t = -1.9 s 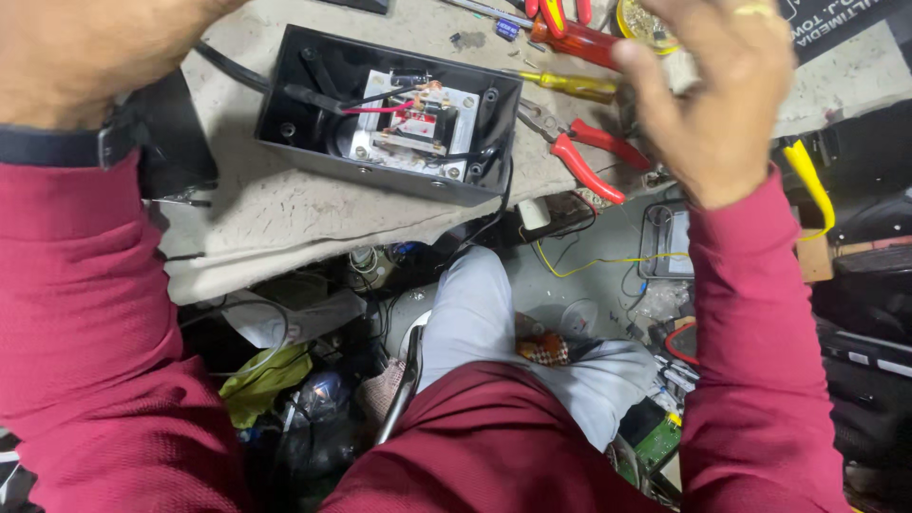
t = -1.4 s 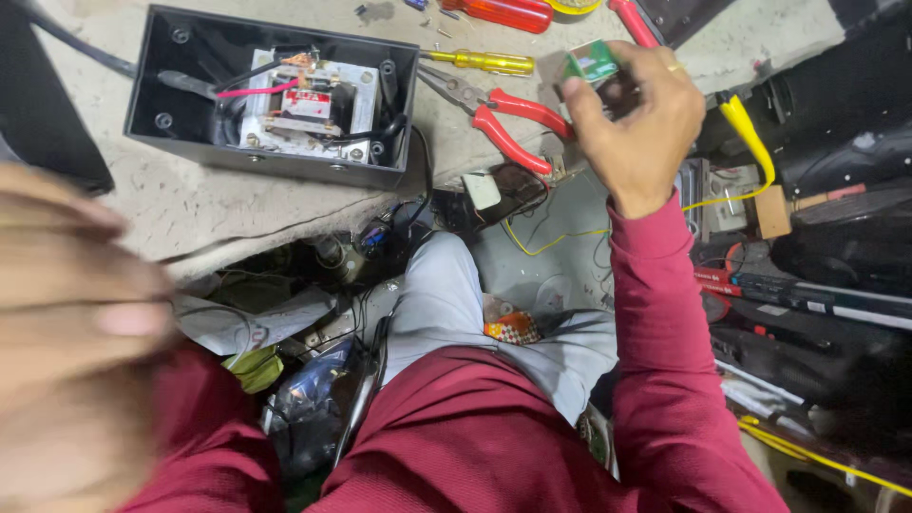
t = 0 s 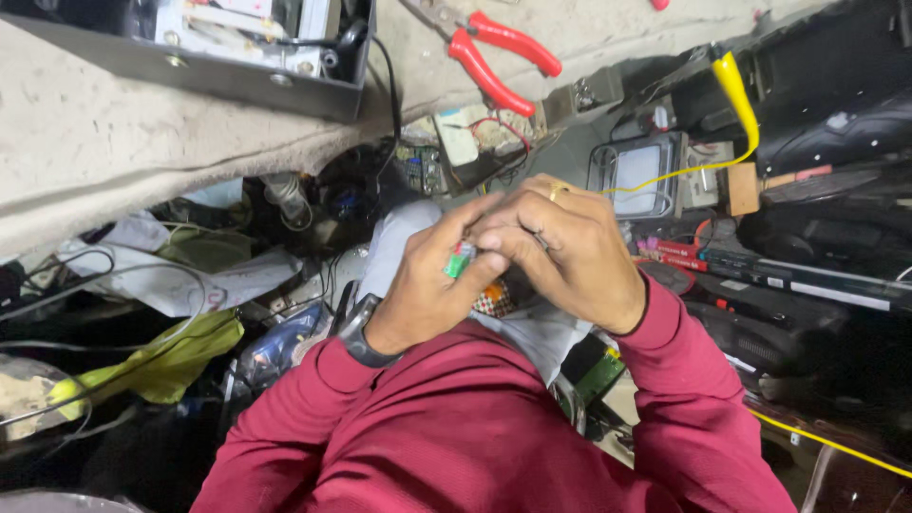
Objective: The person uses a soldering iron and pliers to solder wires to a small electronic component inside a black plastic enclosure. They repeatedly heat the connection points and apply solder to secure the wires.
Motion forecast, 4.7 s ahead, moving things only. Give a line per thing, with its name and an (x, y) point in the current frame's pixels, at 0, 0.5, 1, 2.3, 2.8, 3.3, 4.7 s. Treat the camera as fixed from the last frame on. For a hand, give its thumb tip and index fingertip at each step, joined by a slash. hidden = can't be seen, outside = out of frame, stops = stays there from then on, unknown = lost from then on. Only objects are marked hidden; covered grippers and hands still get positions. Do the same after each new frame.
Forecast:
small green spool of solder wire: (459, 261) (382, 261) hidden (441, 228) (458, 249) (470, 262) hidden
yellow soldering iron: (728, 74) (728, 74) (728, 74) (728, 74) (757, 76) (778, 190) (845, 44)
left hand: (503, 262)/(493, 204) (385, 217)/(400, 203) (438, 212)/(441, 189) (483, 186)/(480, 173) (505, 213)/(506, 200) (471, 225)/(467, 219) (499, 214)/(502, 203)

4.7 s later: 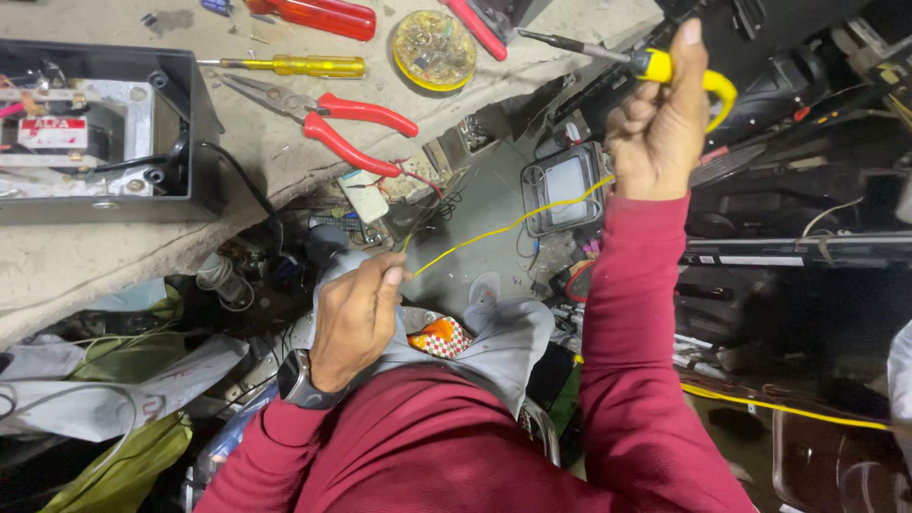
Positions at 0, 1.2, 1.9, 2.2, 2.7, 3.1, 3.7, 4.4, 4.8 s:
small green spool of solder wire: hidden hidden hidden hidden hidden (330, 301) (324, 291) (318, 278) (318, 274)
yellow soldering iron: (656, 66) (580, 249) (593, 282) (564, 270) (535, 262) (529, 263) (524, 255) (471, 258) (454, 280)
flat metal file: hidden hidden hidden hidden hidden (321, 231) (393, 236) (383, 227) (385, 224)
left hand: (396, 270)/(399, 259) (423, 217)/(403, 234) (316, 193)/(312, 215) (327, 186)/(321, 203) (340, 202)/(337, 215) (336, 252)/(325, 244) (383, 275)/(376, 266) (362, 249)/(360, 250) (360, 249)/(358, 249)
right hand: (701, 30)/(666, 71) (600, 253)/(590, 245) (614, 271)/(606, 271) (586, 262)/(578, 255) (556, 260)/(550, 252) (550, 259)/(542, 255) (523, 259)/(539, 252) (468, 257)/(472, 249) (468, 265)/(471, 257)

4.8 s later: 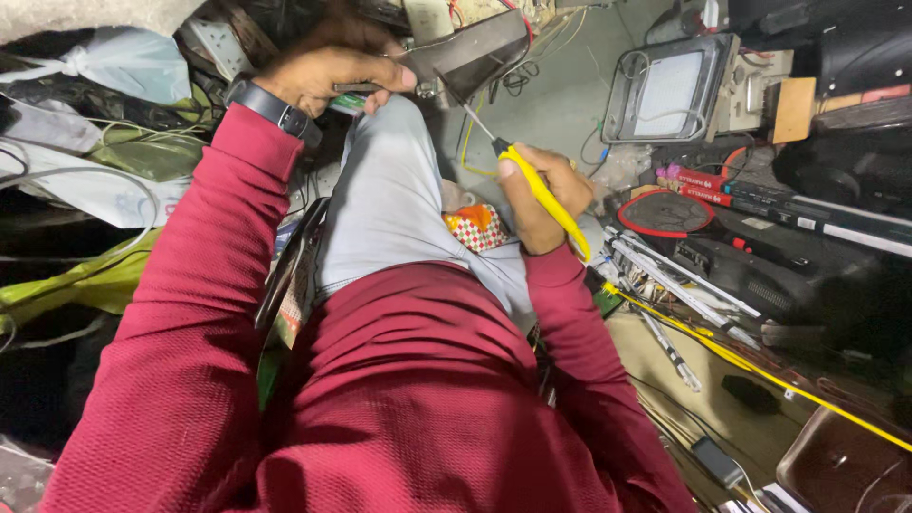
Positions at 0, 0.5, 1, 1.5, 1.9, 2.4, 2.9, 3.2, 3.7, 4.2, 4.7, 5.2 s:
yellow soldering iron: (513, 158) (513, 152) (520, 148) (571, 119) (553, 130) (556, 153) (627, 161) (619, 153) (557, 178) (583, 165) (599, 165) (751, 155)
flat metal file: (446, 56) (447, 50) (446, 47) (447, 46) (447, 48) (450, 53) (450, 50) (444, 57) (406, 32) hidden hidden hidden
left hand: (405, 82)/(404, 82) (407, 74)/(401, 80) (407, 69)/(401, 77) (411, 73)/(402, 81) (411, 71)/(404, 72) (409, 79)/(403, 82) (399, 96)/(394, 81) (395, 106)/(395, 91) (376, 94)/(375, 80) outside outside (358, 134)/(383, 133)
right hand: (536, 143)/(543, 134) (533, 144)/(540, 136) (545, 130)/(555, 118) (546, 130)/(551, 128) (558, 127)/(560, 125) (584, 142)/(577, 141) (657, 135)/(616, 158) (656, 138)/(618, 153) (573, 178)/(577, 158) (601, 168)/(595, 149) (628, 169)/(618, 149) (800, 189)/(781, 139)

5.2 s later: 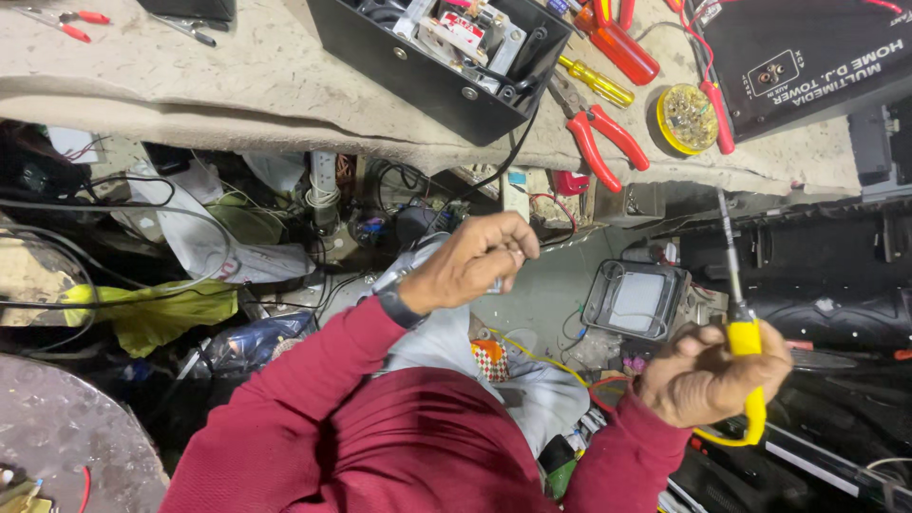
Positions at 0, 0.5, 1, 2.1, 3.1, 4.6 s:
yellow soldering iron: (744, 336) (748, 261) (678, 204) (639, 94) (643, 90) (651, 97)
left hand: (513, 257)/(524, 261) (422, 10)/outside outside/(371, 2) (380, 4)/outside outside (390, 5)/(369, 0)
right hand: (776, 361)/(760, 333) (784, 286)/(781, 258) (704, 207)/(708, 198) (667, 73)/(657, 108) (677, 67)/(658, 103) (683, 81)/(667, 110)

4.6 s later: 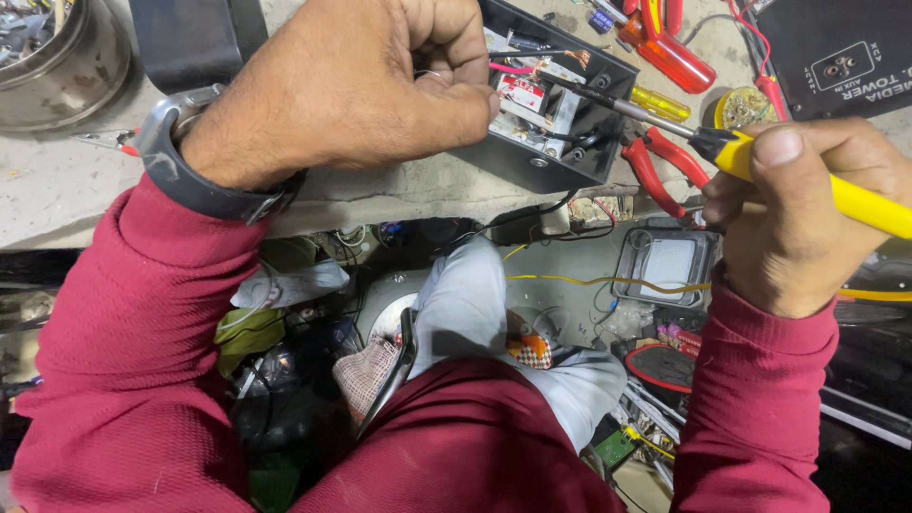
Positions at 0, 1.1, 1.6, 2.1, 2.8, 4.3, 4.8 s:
yellow soldering iron: (741, 155) (729, 165) (813, 220) (810, 220) (732, 175) (723, 177) (722, 180)
left hand: (471, 110)/(448, 107) (491, 112)/(473, 47) (395, 58)/(410, 27) (512, 90)/(475, 67) (503, 61)/(456, 46) (513, 71)/(482, 37) (518, 69)/(491, 32)
right hand: (785, 149)/(756, 163) (755, 161)/(763, 159) (862, 241)/(844, 229) (809, 243)/(822, 226) (776, 177)/(744, 191) (748, 185)/(737, 188) (747, 185)/(733, 193)

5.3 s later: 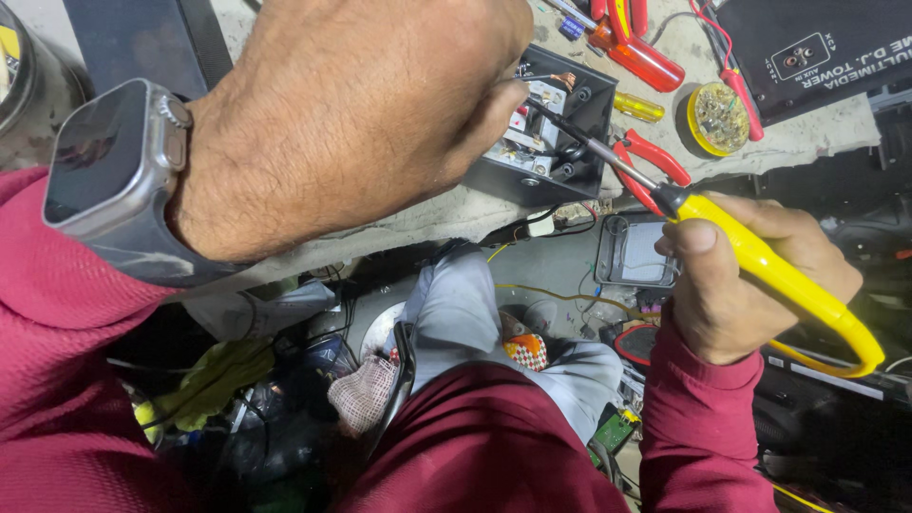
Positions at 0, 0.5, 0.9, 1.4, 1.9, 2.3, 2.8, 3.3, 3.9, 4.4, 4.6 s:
right hand: (704, 218)/(698, 203) (712, 221)/(709, 206) (715, 221)/(712, 206) (719, 223)/(717, 208) (712, 213)/(720, 203) (717, 218)/(716, 202) (714, 218)/(717, 205) (714, 216)/(718, 199) (695, 212)/(691, 196) stops

